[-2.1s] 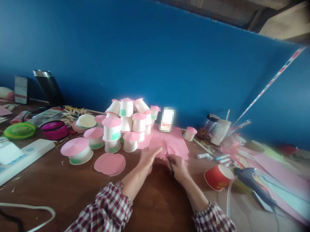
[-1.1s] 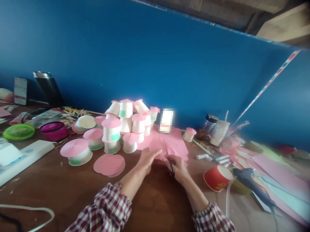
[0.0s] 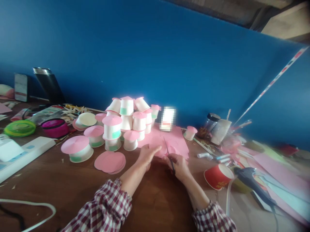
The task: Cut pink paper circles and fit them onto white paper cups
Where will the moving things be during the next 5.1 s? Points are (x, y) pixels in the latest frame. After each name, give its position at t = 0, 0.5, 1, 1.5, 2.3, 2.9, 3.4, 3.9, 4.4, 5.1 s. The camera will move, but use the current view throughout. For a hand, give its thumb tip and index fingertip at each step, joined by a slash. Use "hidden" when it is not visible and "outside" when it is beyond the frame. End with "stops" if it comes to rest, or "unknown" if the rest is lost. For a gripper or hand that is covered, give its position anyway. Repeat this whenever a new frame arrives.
black-handled scissors: (170, 157) (170, 158) (173, 156) (177, 153) (178, 150) (177, 151) (175, 149) (175, 149) (174, 148) (171, 153)
right hand: (163, 158)/(168, 164) (163, 159)/(167, 163) (166, 155)/(170, 162) (172, 149)/(172, 154) (174, 145)/(172, 149) (172, 146)/(170, 149) (168, 147)/(168, 150) unknown

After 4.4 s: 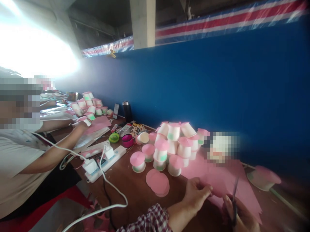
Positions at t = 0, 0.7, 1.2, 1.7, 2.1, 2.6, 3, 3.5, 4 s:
black-handled scissors: (234, 200) (227, 203) (222, 203) (262, 210) (298, 228) (267, 211) (229, 201) (227, 204) (227, 204)
pink paper circle: (214, 185) (205, 178) (209, 181) (202, 171) (202, 172) (202, 171) (203, 173) (208, 178) (209, 178)
left hand: (215, 185)/(211, 188) (208, 179)/(203, 181) (214, 186)/(209, 187) (206, 177)/(201, 177) (206, 178)/(202, 179) (206, 178)/(200, 178) (209, 179)/(203, 180) (214, 185)/(211, 186) (214, 186)/(211, 188)
right hand: (225, 194)/(223, 197) (217, 200)/(217, 200) (212, 202)/(214, 200) (251, 203)/(244, 201) (291, 218)/(274, 209) (255, 205)/(247, 204) (220, 198)/(218, 201) (218, 200)/(215, 202) (218, 200)/(215, 202)

